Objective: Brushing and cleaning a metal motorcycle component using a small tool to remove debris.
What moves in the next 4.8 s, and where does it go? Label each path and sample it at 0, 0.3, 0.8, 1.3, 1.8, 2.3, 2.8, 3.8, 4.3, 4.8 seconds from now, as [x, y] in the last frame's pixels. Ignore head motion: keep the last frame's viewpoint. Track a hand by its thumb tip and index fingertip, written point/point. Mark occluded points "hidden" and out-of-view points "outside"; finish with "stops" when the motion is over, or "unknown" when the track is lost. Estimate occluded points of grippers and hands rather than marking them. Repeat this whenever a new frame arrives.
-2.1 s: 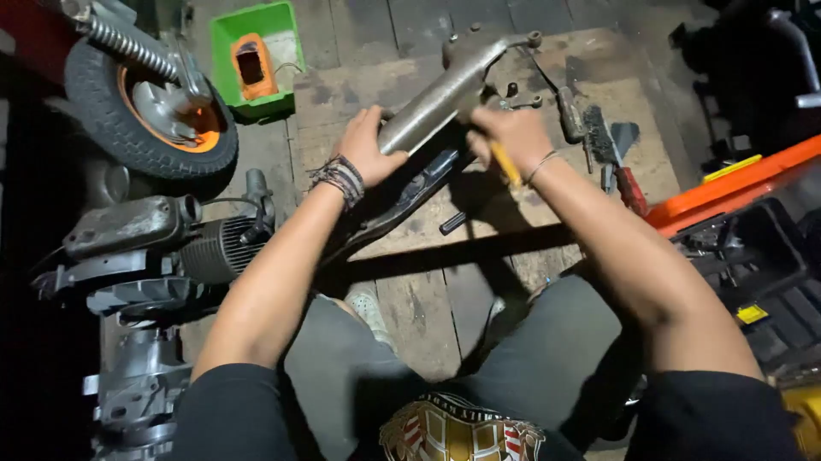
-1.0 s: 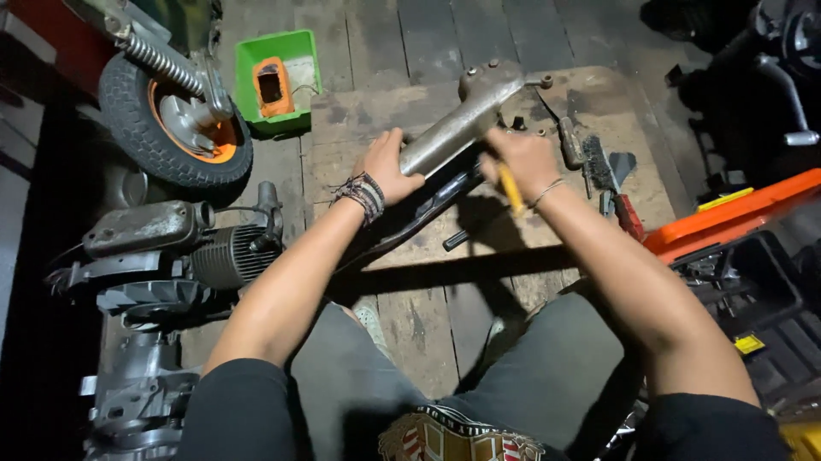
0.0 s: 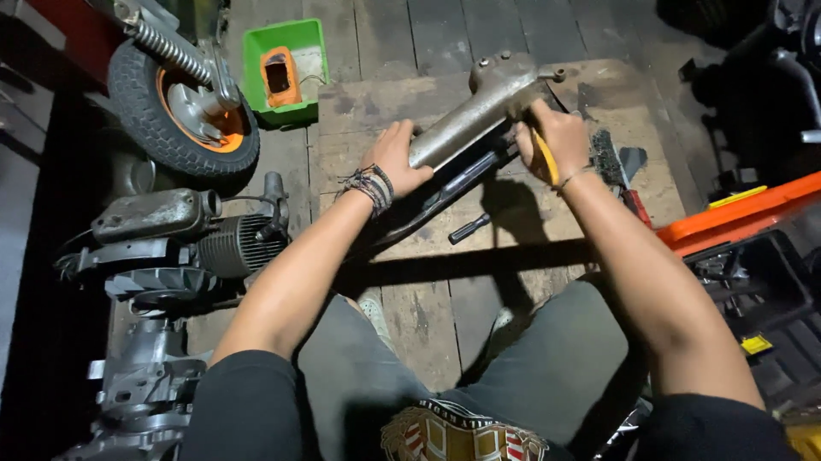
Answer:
brush with yellow handle: [539, 141] [489, 199] [498, 176] [470, 189] [468, 199] [467, 204] [511, 158] [536, 141] [522, 159] [472, 190]
right hand: [518, 128]/[528, 124] [465, 194]/[466, 174] [482, 181]/[484, 158] [457, 191]/[450, 168] [455, 201]/[445, 178] [457, 218]/[449, 203] [482, 151]/[486, 141] [512, 120]/[518, 122] [498, 160]/[502, 150] [455, 199]/[451, 180]

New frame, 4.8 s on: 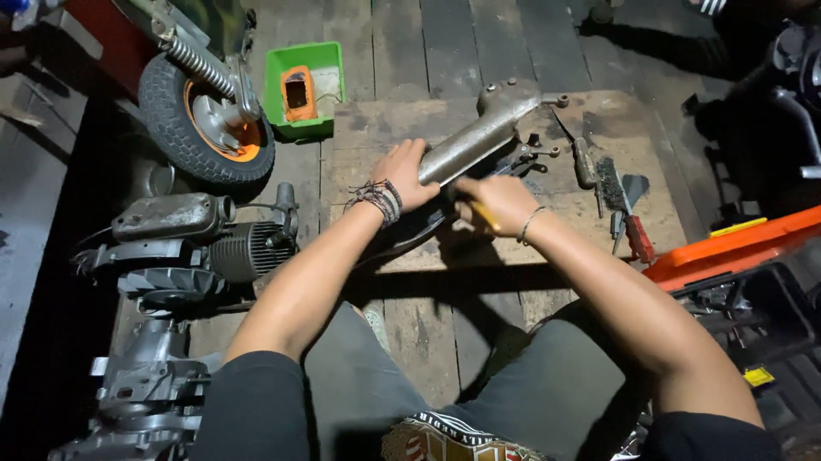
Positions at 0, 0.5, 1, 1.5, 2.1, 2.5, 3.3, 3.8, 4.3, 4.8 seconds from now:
long silver metal motorcycle part: [425, 172] [422, 182] [431, 182] [428, 175] [404, 176] stops
brush with yellow handle: [476, 206] [507, 193] [517, 191] [530, 185] [469, 176] [510, 134] [574, 119] [406, 172] [433, 143] [423, 131]
left hand: [440, 187]/[423, 157] [441, 217]/[426, 156] [439, 212]/[434, 158] [433, 202]/[433, 151] [422, 195]/[406, 150] [411, 193]/[392, 164] [402, 187]/[386, 161] [380, 195]/[366, 154] [376, 198]/[363, 173] [378, 200]/[365, 177]
right hand: [459, 214]/[457, 195] [484, 198]/[488, 190] [490, 195]/[504, 195] [496, 186]/[507, 189] [472, 176]/[479, 164] [488, 151]/[473, 151] [542, 127]/[547, 121] [396, 205]/[403, 200] [406, 143]/[420, 142] [393, 148]/[398, 144]

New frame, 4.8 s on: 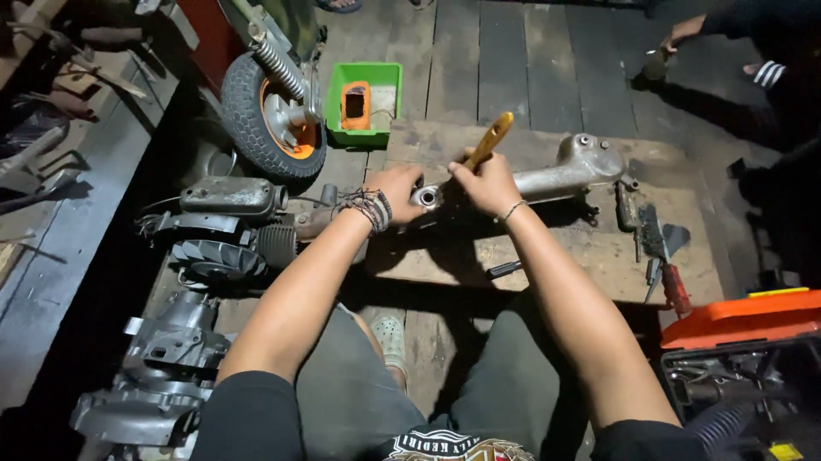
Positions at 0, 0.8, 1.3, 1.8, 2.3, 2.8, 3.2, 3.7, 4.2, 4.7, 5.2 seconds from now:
brush with yellow handle: [480, 154] [498, 161] [465, 182] [483, 173] [531, 148] [525, 150] [486, 171] [486, 170] [480, 184] [459, 171] [500, 148]
left hand: [427, 212]/[417, 189] [429, 213]/[419, 185] [431, 213]/[420, 187] [432, 213]/[419, 184] [430, 217]/[420, 183] [430, 215]/[418, 185] [429, 215]/[418, 185] [424, 214]/[420, 182] [422, 211]/[412, 184] [404, 215]/[397, 191] [406, 219]/[405, 178]
right hand: [450, 166]/[454, 163] [460, 164]/[474, 154] [441, 190]/[439, 179] [491, 189]/[487, 174] [526, 155]/[518, 141] [508, 159]/[508, 149] [462, 178]/[464, 174] [452, 171]/[451, 170] [501, 182]/[498, 172] [460, 180]/[462, 175] [493, 159]/[488, 149]

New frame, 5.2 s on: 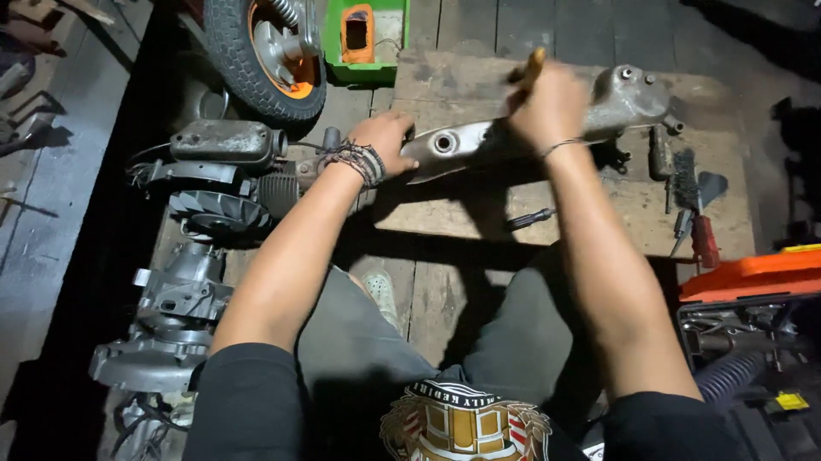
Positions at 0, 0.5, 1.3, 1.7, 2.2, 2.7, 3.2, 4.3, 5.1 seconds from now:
brush with yellow handle: [527, 82] [488, 108] [718, 98] [697, 66] [694, 88] [653, 99] [639, 91] [414, 137] [389, 134]
left hand: [417, 166]/[415, 118] [414, 163]/[414, 119] [523, 149]/[514, 107] [549, 154]/[531, 101] [551, 157]/[536, 106] [550, 157]/[534, 113] [506, 132]/[494, 80] [322, 144]/[310, 119] [298, 146]/[302, 139]
right hand: [519, 95]/[513, 83] [453, 117]/[448, 116] [701, 82]/[700, 75] [657, 55]/[653, 49] [661, 79]/[653, 68] [616, 105]/[614, 101] [604, 79]/[599, 79] [425, 151]/[419, 122] [401, 138]/[383, 118]

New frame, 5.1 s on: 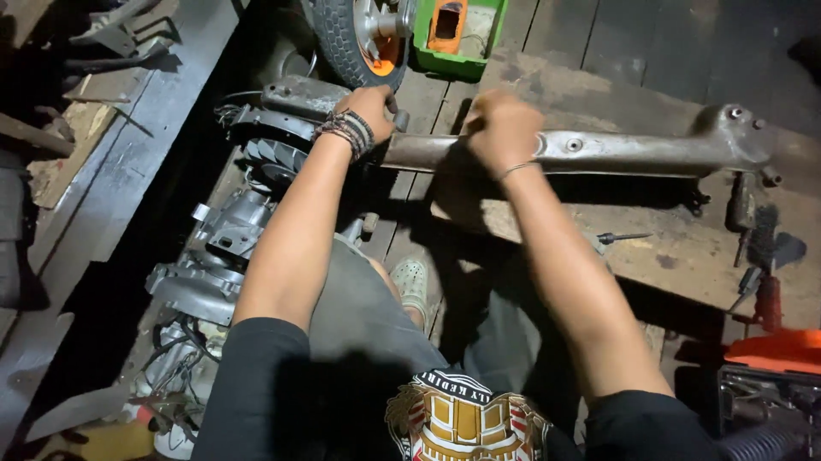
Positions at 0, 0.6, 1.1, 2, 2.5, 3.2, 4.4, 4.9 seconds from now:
brush with yellow handle: [475, 124] [410, 155] [398, 166] [473, 188] [583, 163] [581, 160] [628, 100] [589, 117]
left hand: [387, 117]/[391, 111] [359, 106]/[356, 96] [371, 117]/[371, 114] [426, 122]/[427, 114] [503, 115]/[502, 112] [517, 122]/[516, 109] [474, 150]/[483, 127] [479, 152]/[481, 126]
right hand: [486, 130]/[473, 107] [390, 155]/[390, 160] [384, 158]/[385, 153] [469, 176]/[471, 162] [553, 158]/[560, 153] [560, 145]/[566, 142] [592, 92]/[589, 101] [547, 122]/[544, 124]

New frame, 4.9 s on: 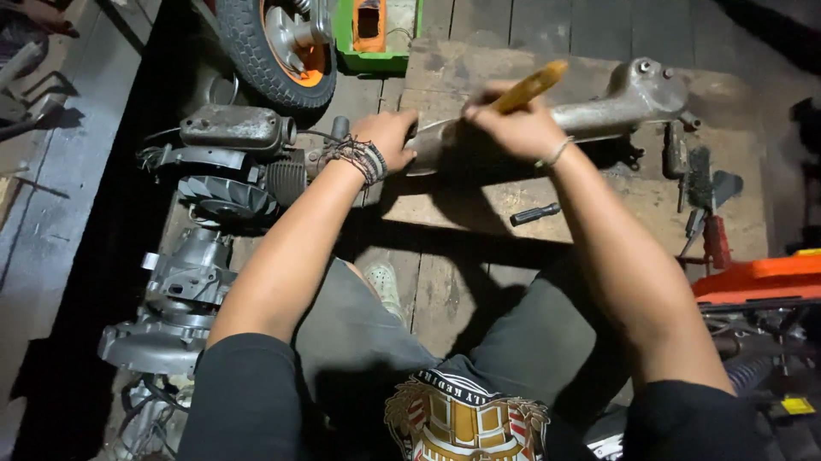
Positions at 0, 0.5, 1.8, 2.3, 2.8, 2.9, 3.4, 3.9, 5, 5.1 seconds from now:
long silver metal motorcycle part: [468, 138] [476, 135] [486, 137] [469, 138] stops
brush with yellow handle: [507, 101] [547, 86] [624, 98] [706, 89] [738, 72] [734, 85] [773, 124] [771, 124] [677, 102] [660, 106]
left hand: [414, 153]/[411, 126] [434, 146]/[430, 117] [514, 130]/[512, 94] [565, 139]/[564, 101] [568, 137]/[564, 104] [567, 137]/[563, 106] [570, 138]/[568, 105] [568, 137]/[564, 104] [488, 114]/[480, 86] [478, 116]/[464, 86]
right hand: [467, 114]/[466, 116] [503, 86]/[502, 91] [579, 101]/[574, 103] [672, 76]/[676, 79] [732, 43]/[730, 62] [718, 68]/[722, 73] [735, 109]/[755, 106] [749, 107]/[753, 117] [628, 95]/[633, 95] [642, 93]/[658, 92]

